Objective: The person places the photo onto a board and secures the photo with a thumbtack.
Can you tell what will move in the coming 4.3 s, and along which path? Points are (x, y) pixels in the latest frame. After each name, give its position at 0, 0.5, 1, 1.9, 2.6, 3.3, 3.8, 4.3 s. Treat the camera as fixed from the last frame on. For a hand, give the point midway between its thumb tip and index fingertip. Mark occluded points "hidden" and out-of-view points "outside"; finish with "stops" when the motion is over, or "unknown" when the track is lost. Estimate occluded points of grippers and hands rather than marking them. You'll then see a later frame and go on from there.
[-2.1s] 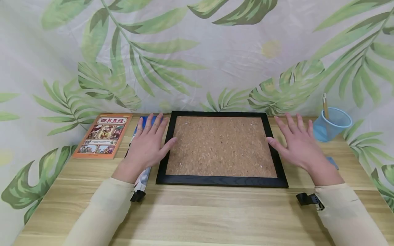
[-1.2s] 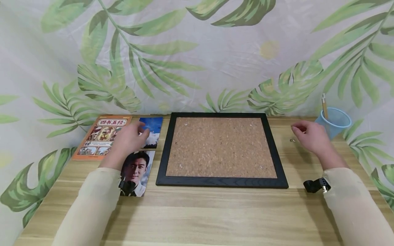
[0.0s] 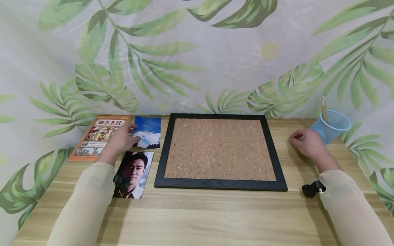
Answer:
blue sky photo: (147, 133) (144, 127) (164, 134) (195, 144) (199, 146) stops
small metal thumbtack: hidden hidden (278, 135) (232, 134) (205, 129) (199, 129) stops
left hand: (133, 131) (131, 125) (151, 131) (181, 139) (184, 141) stops
right hand: (281, 138) (279, 136) (270, 132) (225, 133) (198, 130) (191, 128) stops

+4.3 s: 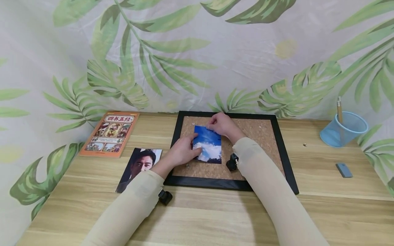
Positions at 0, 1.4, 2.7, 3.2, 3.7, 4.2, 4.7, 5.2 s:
blue sky photo: (207, 144) (216, 142) stops
portrait photo of a man: (139, 167) (139, 167) (141, 172) (140, 162) (162, 160) (193, 161) (229, 151) (252, 148)
small metal thumbtack: (305, 144) (305, 144) (305, 144) (305, 144) (304, 144) (302, 144) (300, 144) (290, 141)
left hand: (193, 140) (156, 142) (128, 160) (122, 150) (143, 146) (169, 147) (201, 143) (225, 139)
right hand: (201, 126) (218, 127) (300, 141) (297, 142) (296, 143) (296, 144) (290, 142) (280, 140)

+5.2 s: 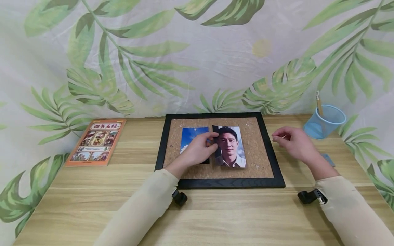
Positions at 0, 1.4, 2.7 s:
portrait photo of a man: (229, 147) (238, 145) (237, 146)
small metal thumbtack: (273, 137) (235, 128) (235, 128)
left hand: (211, 139) (221, 137) (220, 137)
right hand: (265, 137) (227, 127) (230, 129)

